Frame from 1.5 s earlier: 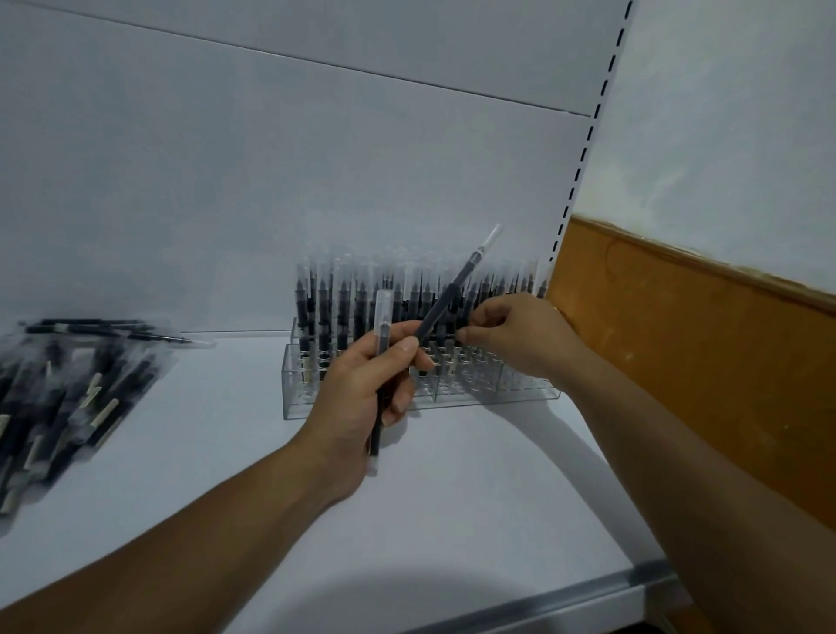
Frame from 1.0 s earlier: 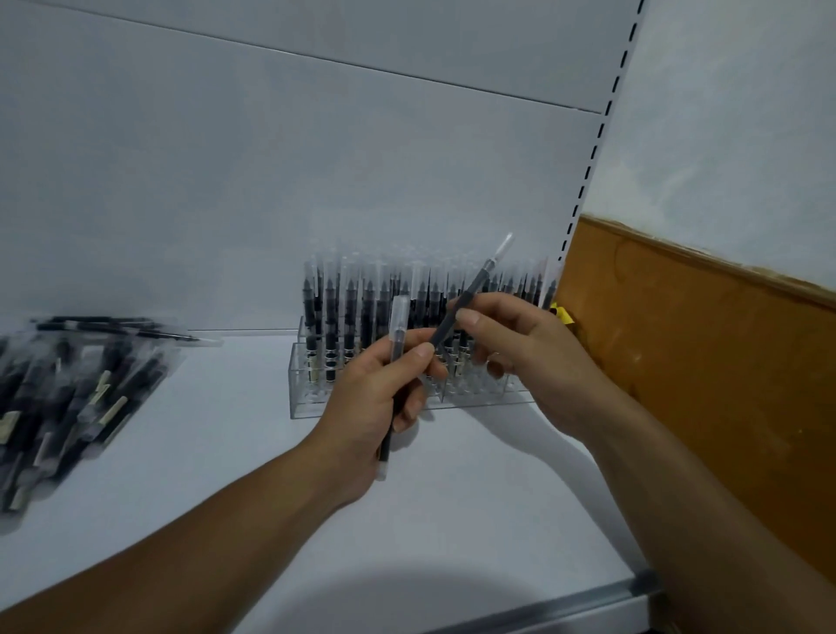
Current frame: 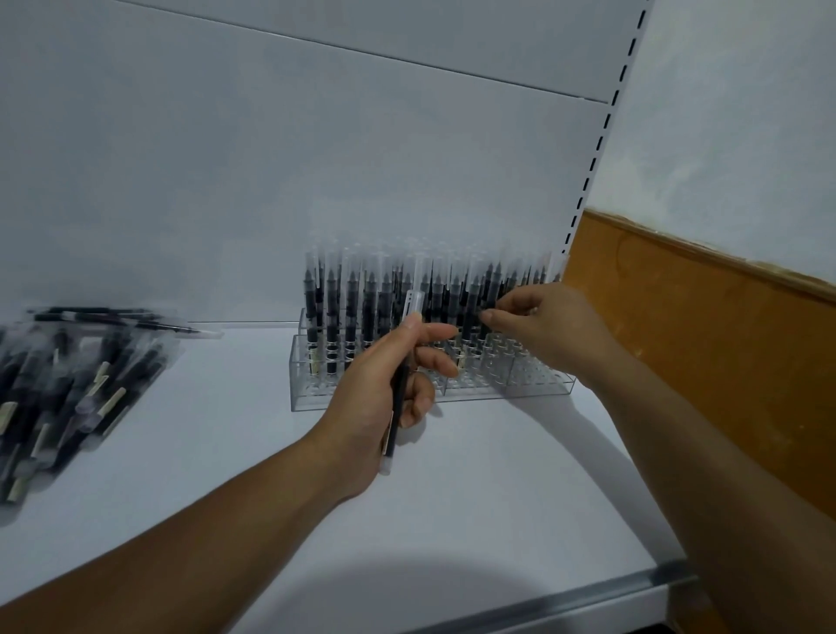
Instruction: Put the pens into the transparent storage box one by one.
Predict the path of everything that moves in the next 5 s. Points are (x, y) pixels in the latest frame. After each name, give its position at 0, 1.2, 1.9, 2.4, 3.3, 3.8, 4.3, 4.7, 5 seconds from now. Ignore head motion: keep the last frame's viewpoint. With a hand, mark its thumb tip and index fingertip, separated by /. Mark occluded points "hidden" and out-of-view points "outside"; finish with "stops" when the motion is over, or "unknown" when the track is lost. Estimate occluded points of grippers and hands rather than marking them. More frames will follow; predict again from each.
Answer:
black pen with clear cap: (401, 380) (545, 276) (502, 309) hidden hidden hidden hidden hidden hidden
black pen with clear cap: hidden hidden hidden hidden hidden (136, 448) (236, 466) (275, 489) (281, 490)
black pen with clear cap: hidden hidden hidden hidden hidden hidden (158, 450) (171, 462) (185, 461)
left hand: (417, 316)/(460, 335) (477, 400)/(462, 339) (466, 399)/(463, 338) (447, 386)/(456, 337) (39, 499)/(41, 399) (124, 441)/(130, 381) (194, 398)/(136, 405) (219, 425)/(148, 442) (223, 432)/(149, 453)
right hand: (480, 308)/(490, 324) (569, 236)/(561, 240) (494, 284)/(504, 286) (507, 301)/(514, 303) (70, 452)/(79, 387) (136, 485)/(128, 469) (191, 452)/(200, 458) (221, 467)/(259, 466) (237, 471)/(260, 464)

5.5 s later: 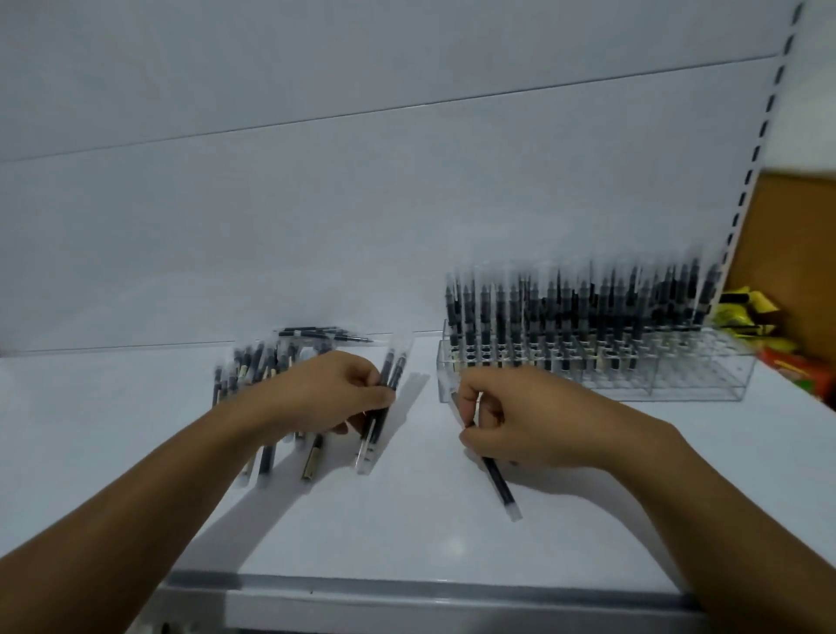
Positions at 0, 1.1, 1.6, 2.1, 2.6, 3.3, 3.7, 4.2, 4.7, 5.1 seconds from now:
black pen with clear cap: (486, 459) (702, 258) (656, 321) hidden hidden hidden hidden hidden hidden hidden
black pen with clear cap: (387, 405) (641, 356) (638, 357) (633, 358) (717, 261) (675, 312) (672, 319) hidden hidden hidden
black pen with clear cap: (374, 403) (621, 357) (619, 356) (618, 357) (619, 358) (623, 358) (622, 358) (623, 359) (753, 256) (697, 303)
left hand: (395, 387)/(370, 405) (634, 380)/(637, 367) (637, 375)/(639, 365) (636, 374)/(641, 362) (633, 375)/(638, 365) (636, 374)/(642, 363) (635, 375)/(641, 365) (639, 376)/(643, 367) (643, 371)/(644, 346) (627, 389)/(615, 336)
right hand: (462, 433)/(466, 423) (687, 264)/(702, 255) (649, 322)/(660, 316) (637, 346)/(631, 338) (717, 243)/(719, 245) (669, 299)/(684, 311) (663, 307)/(677, 320) (646, 331)/(640, 331) (754, 241)/(750, 243) (693, 277)/(698, 278)

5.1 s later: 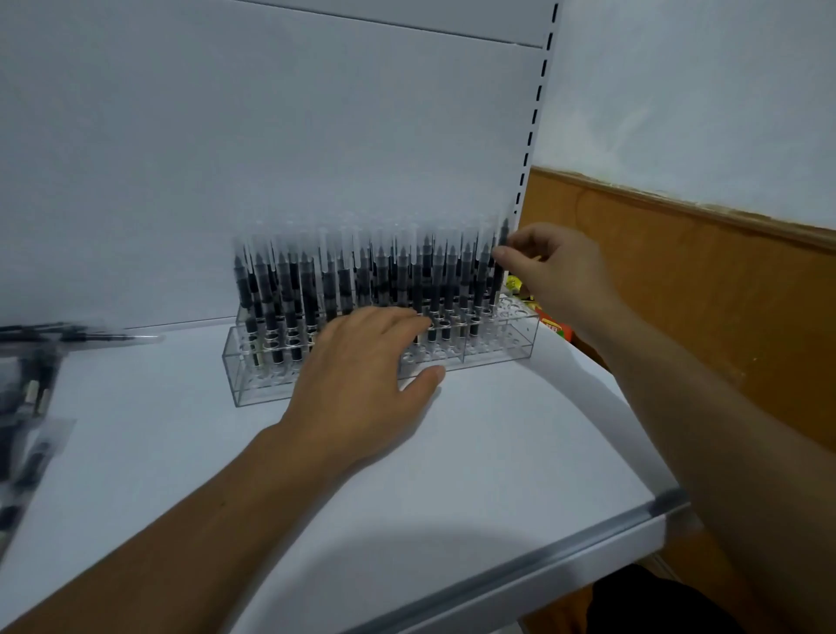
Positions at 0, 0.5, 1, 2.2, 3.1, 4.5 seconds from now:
black pen with clear cap: (499, 271) (491, 286) hidden hidden hidden hidden
black pen with clear cap: (26, 481) (26, 481) (26, 481) (111, 454) (87, 399) (529, 241)
black pen with clear cap: hidden hidden hidden hidden outside (442, 325)
black pen with clear cap: hidden hidden hidden hidden outside (411, 310)
left hand: (446, 361)/(433, 306) (443, 363)/(434, 307) (425, 343)/(421, 297) (38, 407)/outside outside/(9, 355) (430, 342)/(422, 349)
right hand: (495, 245)/(498, 247) (488, 268)/(503, 279) (491, 265)/(496, 272) (84, 433)/(94, 426) (42, 374)/(76, 358) (519, 231)/(530, 227)

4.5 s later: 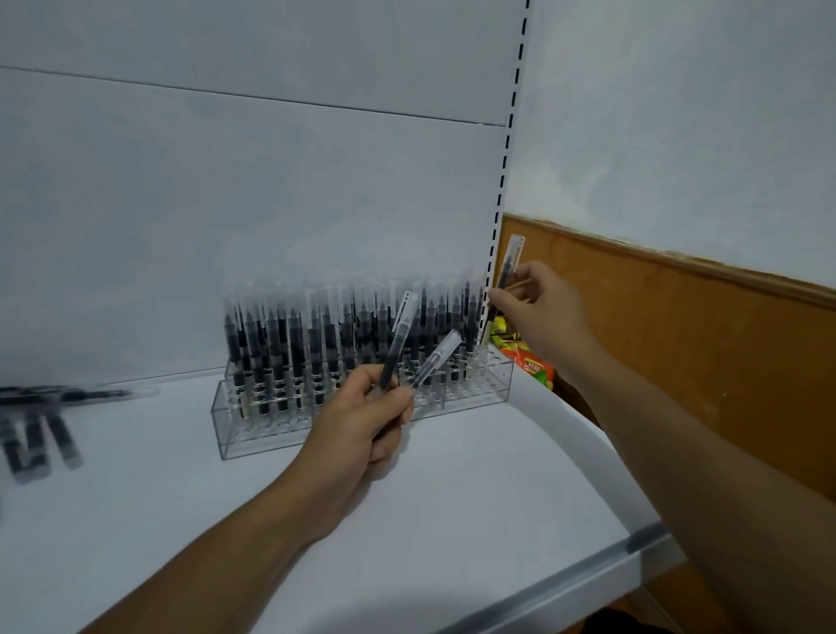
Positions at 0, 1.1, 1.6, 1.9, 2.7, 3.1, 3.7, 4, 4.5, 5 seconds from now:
black pen with clear cap: (500, 293) (477, 320) (477, 320) (477, 320) (477, 320) (477, 320) (477, 320) (477, 320) (477, 320) hidden
black pen with clear cap: (421, 375) (307, 381) (256, 310) (232, 321) (240, 362) (238, 362) (234, 362) (234, 362) hidden hidden
black pen with clear cap: (391, 362) (271, 347) (164, 370) (168, 374) (143, 358) (186, 370) (266, 319) (254, 364) hidden hidden
left hand: (409, 392)/(402, 399) (291, 356)/(308, 357) (184, 374)/(208, 371) (188, 379)/(215, 374) (162, 364)/(185, 367) (199, 384)/(218, 392) (243, 396)/(221, 364) (240, 393)/(225, 366) (152, 358)/(152, 334) outside
right hand: (490, 285)/(500, 281) (307, 307)/(307, 320) (257, 273)/(262, 278) (236, 286)/(239, 293) (223, 339)/(232, 335) (210, 358)/(212, 356) (265, 288)/(276, 297) (242, 346)/(262, 350) (177, 400)/(186, 413) outside

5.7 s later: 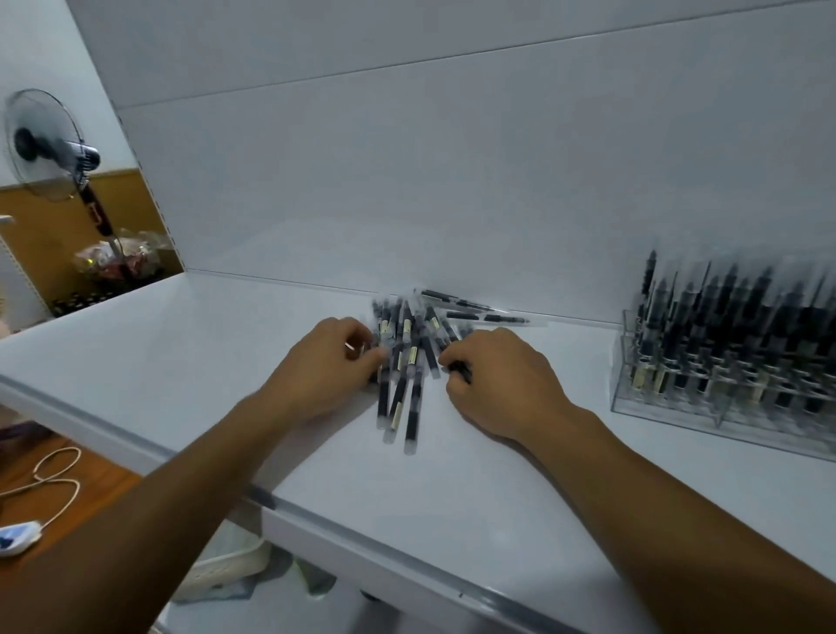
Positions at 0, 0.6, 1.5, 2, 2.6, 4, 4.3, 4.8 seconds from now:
black pen with clear cap: (460, 369) (454, 367) (443, 391) (460, 374) (492, 305) (735, 305) (708, 334) hidden
black pen with clear cap: hidden hidden hidden (376, 315) (428, 285) (672, 306) (676, 308) (714, 309)
black pen with clear cap: (362, 350) (365, 358) (370, 328) (380, 304) (417, 265) (657, 277) (660, 279) (690, 292)
left hand: (389, 345)/(378, 347) (375, 353)/(365, 359) (368, 332)/(359, 352) (380, 324)/(392, 321) (425, 279)/(445, 294) (661, 313)/(692, 321) (664, 315)/(695, 323) (692, 329)/(721, 346)
right hand: (455, 364)/(437, 359) (455, 371)/(447, 356) (409, 388)/(425, 382) (447, 353)/(448, 344) (479, 290)/(486, 280) (723, 277)/(738, 286) (684, 312)/(710, 330) (720, 313)/(706, 322)

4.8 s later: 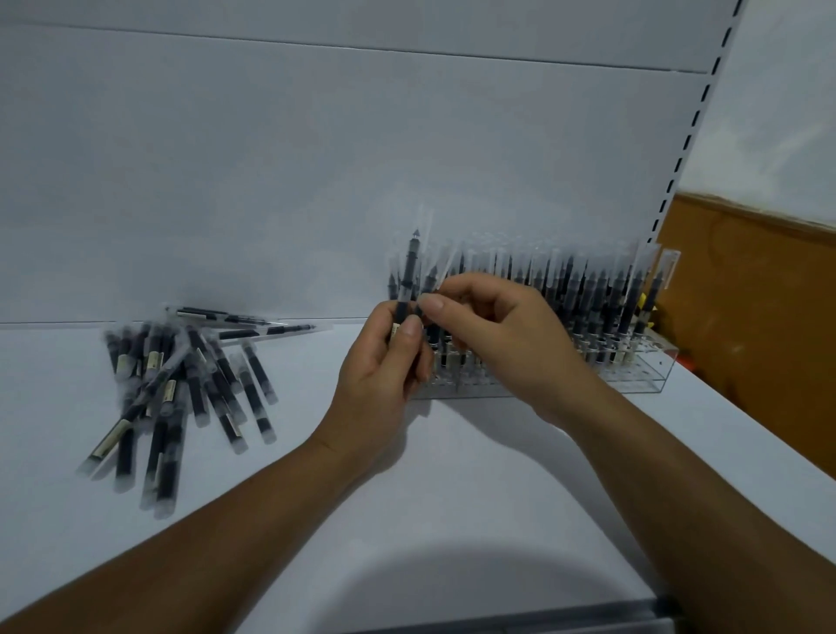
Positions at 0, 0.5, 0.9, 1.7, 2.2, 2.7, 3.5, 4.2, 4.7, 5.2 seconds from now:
black pen with clear cap: (425, 298) (488, 258) (457, 298) (447, 302) hidden hidden hidden hidden hidden hidden
black pen with clear cap: (408, 285) (390, 277) (393, 277) (397, 278) (415, 285) (492, 254) (470, 317) hidden hidden hidden
black pen with clear cap: (133, 410) (133, 410) (133, 410) (133, 410) (133, 410) (133, 410) (133, 410) (133, 410) (114, 391) (129, 398)
left hand: (414, 317)/(434, 327) (396, 310)/(421, 309) (399, 311)/(424, 311) (402, 312)/(427, 316) (418, 321)/(440, 326) (445, 337)/(432, 311) (425, 343)/(389, 318) (404, 314)/(369, 297) (133, 394)/(148, 363) (151, 396)/(145, 386)
right hand: (427, 301)/(421, 310) (506, 225)/(505, 237) (454, 277)/(465, 286) (439, 285)/(460, 289) (460, 293)/(474, 302) (505, 230)/(501, 243) (461, 309)/(479, 316) (440, 313)/(458, 337) (168, 424)/(186, 404) (226, 395)/(230, 409)

